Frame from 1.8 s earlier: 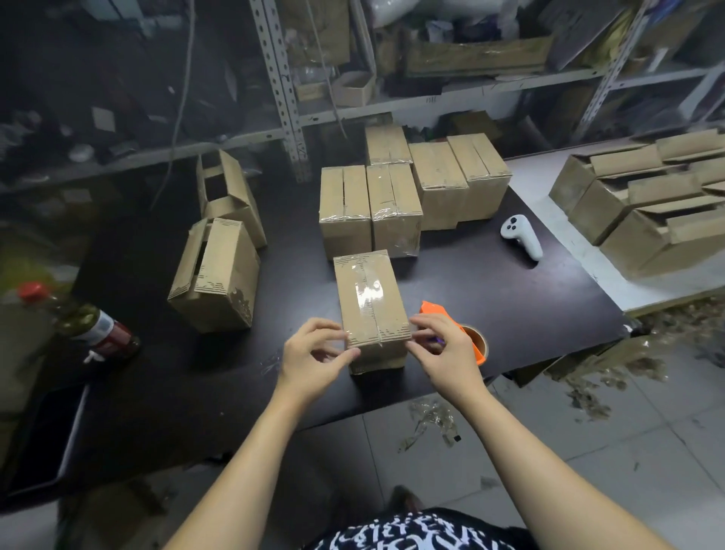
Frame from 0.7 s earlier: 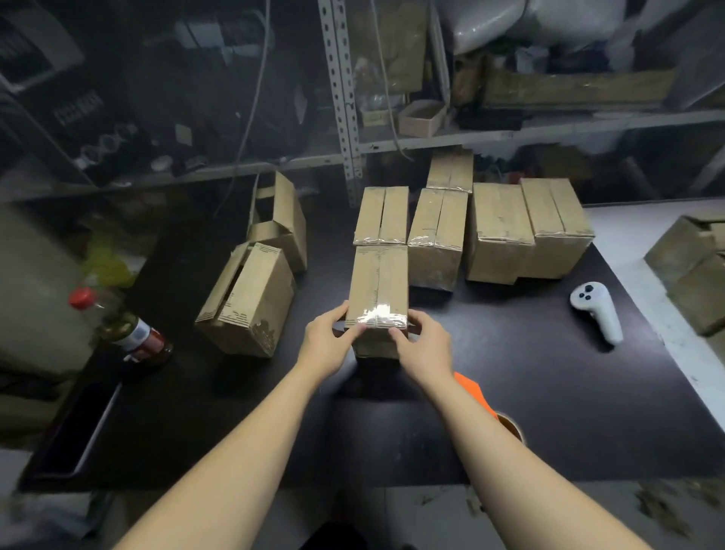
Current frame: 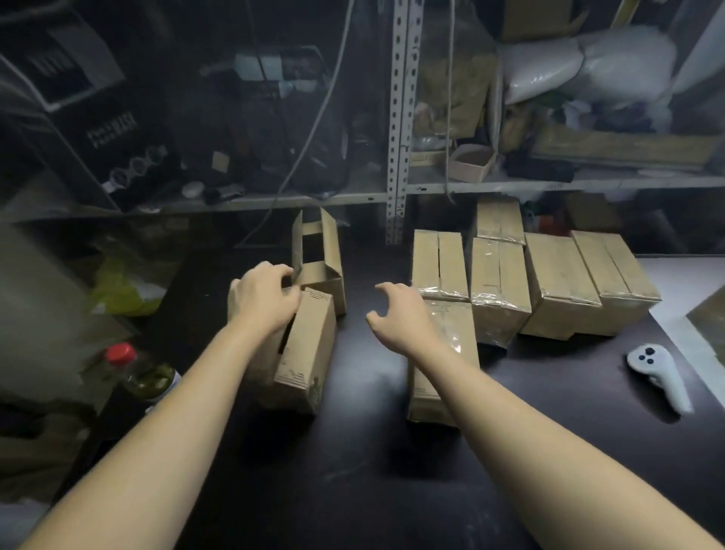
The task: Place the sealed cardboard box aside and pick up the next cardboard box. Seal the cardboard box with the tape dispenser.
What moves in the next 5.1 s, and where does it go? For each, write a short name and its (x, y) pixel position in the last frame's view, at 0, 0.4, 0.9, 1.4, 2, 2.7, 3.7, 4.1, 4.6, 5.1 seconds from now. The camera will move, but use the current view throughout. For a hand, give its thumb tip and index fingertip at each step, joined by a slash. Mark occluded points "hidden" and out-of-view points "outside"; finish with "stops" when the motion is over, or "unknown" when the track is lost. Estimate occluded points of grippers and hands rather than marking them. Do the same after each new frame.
cardboard box with printed flap: (319, 259) (316, 258) (335, 230) (389, 214) (502, 354) (490, 506) (467, 512) (469, 512) (477, 525) (475, 534)
orange and blue tape dispenser: (594, 529) (594, 529) (594, 529) (594, 529) (594, 529) (594, 529) (594, 529) (594, 529) (574, 515) (612, 480)
left hand: (300, 285)/(292, 267) (295, 255)/(281, 249) (325, 245)/(307, 231) (383, 248)/(367, 227) (495, 432)/(493, 399) (437, 466)/(400, 429) (419, 496)/(414, 470) (420, 498)/(408, 457) (421, 501)/(411, 458) (444, 482)/(428, 422)
right hand: (372, 310)/(379, 283) (329, 263)/(345, 252) (332, 246)/(349, 235) (375, 254)/(415, 236) (532, 460)/(586, 379) outside/(579, 481) (514, 510)/(515, 496) (509, 512)/(510, 472) (548, 545)/(567, 543) (589, 509)/(623, 524)

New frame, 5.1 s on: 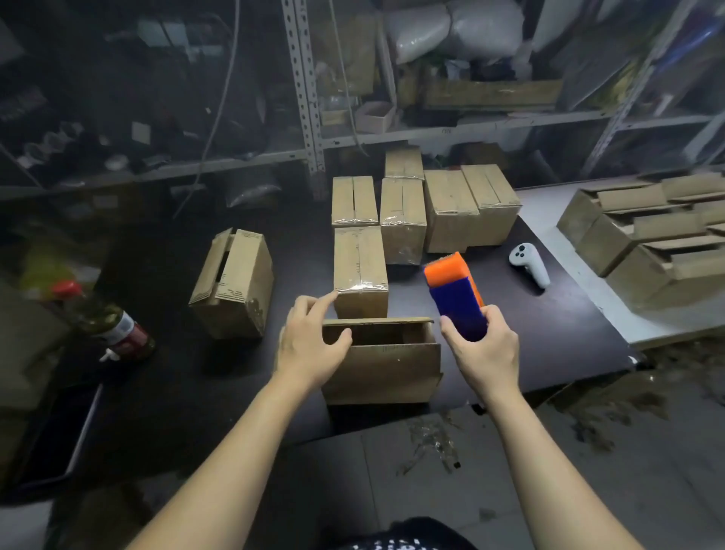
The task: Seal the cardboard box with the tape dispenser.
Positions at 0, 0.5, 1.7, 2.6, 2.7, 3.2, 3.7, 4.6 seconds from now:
cardboard box with printed flap: (382, 361) (382, 361) (382, 361) (382, 361) (376, 364) (377, 362) (373, 364) (365, 362)
orange and blue tape dispenser: (457, 296) (414, 302) (395, 311) (390, 312) (388, 313) (377, 312) (369, 327) (342, 325)
left hand: (349, 327)/(336, 291) (383, 260)/(392, 265) (354, 267)/(360, 272) (330, 330)/(318, 285) (332, 341)/(320, 293) (333, 342)/(321, 311) (333, 346)/(320, 327) (307, 347)/(311, 349)
right hand: (445, 319)/(466, 323) (403, 338)/(433, 317) (401, 351)/(423, 322) (410, 335)/(420, 283) (406, 334)/(416, 282) (400, 329)/(402, 286) (382, 331)/(396, 308) (357, 329)/(370, 306)

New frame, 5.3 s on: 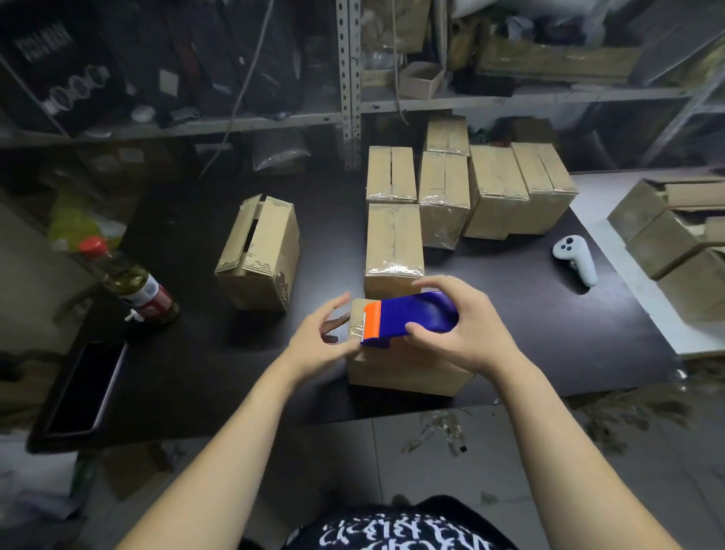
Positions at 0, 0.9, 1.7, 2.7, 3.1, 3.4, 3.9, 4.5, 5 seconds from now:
cardboard box with printed flap: (406, 352) (415, 347) (420, 344) (434, 344) (434, 345) (434, 344) (432, 345) (432, 334) (411, 344)
orange and blue tape dispenser: (409, 316) (419, 314) (483, 328) (556, 351) (568, 372) (570, 380) (537, 379) (546, 362) (513, 358)
left hand: (365, 343)/(354, 300) (371, 340)/(371, 300) (373, 313)/(379, 302) (390, 302)/(383, 304) (392, 302)/(384, 304) (394, 300)/(386, 301) (394, 300)/(385, 301) (381, 322)/(373, 304) (389, 350)/(356, 345)
right hand: (411, 327)/(414, 288) (417, 328)/(419, 287) (479, 342)/(484, 304) (550, 372)/(557, 332) (569, 401)/(576, 360) (571, 413)/(581, 372) (536, 399)/(540, 368) (561, 355)/(566, 342) (512, 364)/(528, 347)

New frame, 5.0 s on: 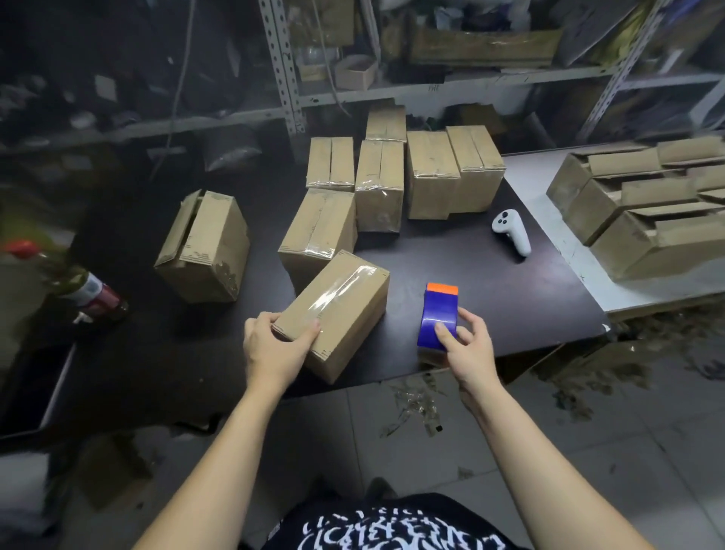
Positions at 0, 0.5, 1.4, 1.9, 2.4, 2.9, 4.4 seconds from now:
orange and blue tape dispenser: (438, 322) (412, 301) (367, 321) (361, 310) (388, 329) (405, 294) (398, 320)
left hand: (318, 323)/(288, 322) (344, 301)/(318, 295) (339, 276)/(344, 274) (335, 260)/(339, 255) (303, 213)/(306, 207) (362, 245)/(364, 243) (295, 316)/(297, 313)
right hand: (436, 327)/(452, 311) (423, 334)/(427, 296) (375, 353)/(379, 332) (354, 340)/(371, 328) (384, 349)/(402, 348) (401, 308)/(422, 331) (358, 329)/(360, 346)

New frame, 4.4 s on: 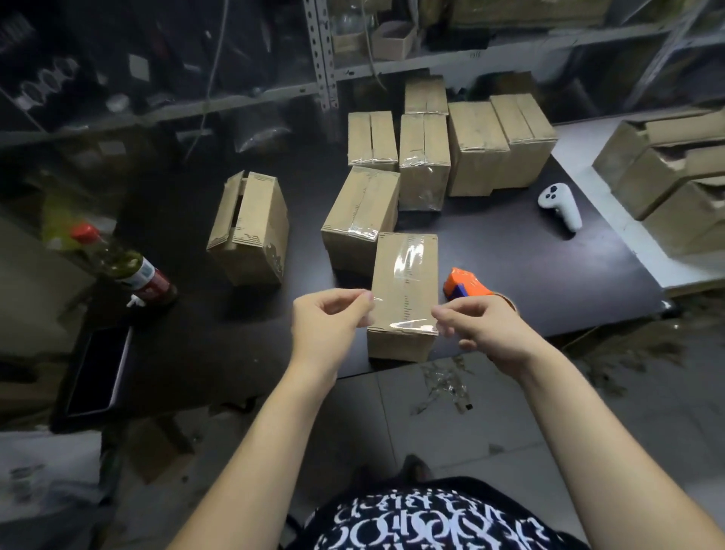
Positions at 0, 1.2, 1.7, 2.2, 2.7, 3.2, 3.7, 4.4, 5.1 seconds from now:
left hand: (367, 295)/(369, 292) (362, 307)/(371, 313) (361, 304)/(365, 310) (362, 311)/(363, 307) (361, 315)/(365, 315) (367, 309)/(369, 313) (364, 333)/(372, 317) (369, 324)/(369, 327) (382, 326)/(369, 332)
right hand: (431, 307)/(433, 324) (429, 316)/(433, 327) (428, 315)/(430, 330) (425, 314)/(425, 326) (430, 328)/(426, 329) (440, 326)/(436, 323) (438, 339)/(429, 322) stops

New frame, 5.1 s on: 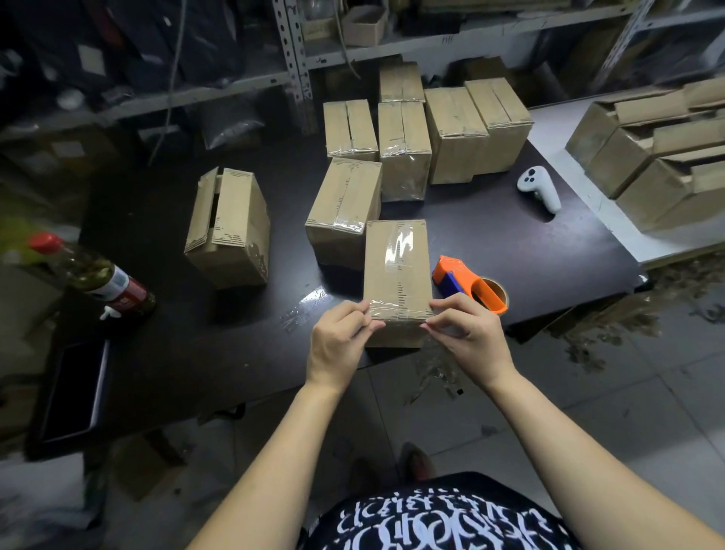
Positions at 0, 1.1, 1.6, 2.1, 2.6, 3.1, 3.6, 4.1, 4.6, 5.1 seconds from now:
cardboard box with printed flap: (398, 281) (409, 281) (418, 275) (423, 273) (420, 291) (386, 286) (412, 275) (430, 276) stops
orange and blue tape dispenser: (469, 286) (469, 286) (469, 286) (469, 286) (469, 286) (469, 286) (482, 280) (496, 260) (510, 260) (508, 275)
left hand: (376, 320)/(363, 327) (411, 332)/(414, 311) (425, 308)/(417, 295) (377, 244)/(372, 228) (371, 274)/(362, 247) (369, 297)/(344, 288) (403, 286)/(375, 282) (429, 233)/(425, 222) (474, 219)/(470, 233) (438, 161)/(442, 170)
right hand: (430, 326)/(432, 321) (465, 312)/(459, 297) (452, 304)/(468, 298) (432, 317)/(472, 280) (465, 313)/(474, 286) (427, 298)/(421, 274) (460, 296)/(479, 292) (488, 280)/(487, 287) (476, 281)/(494, 285) (479, 287)/(502, 301)

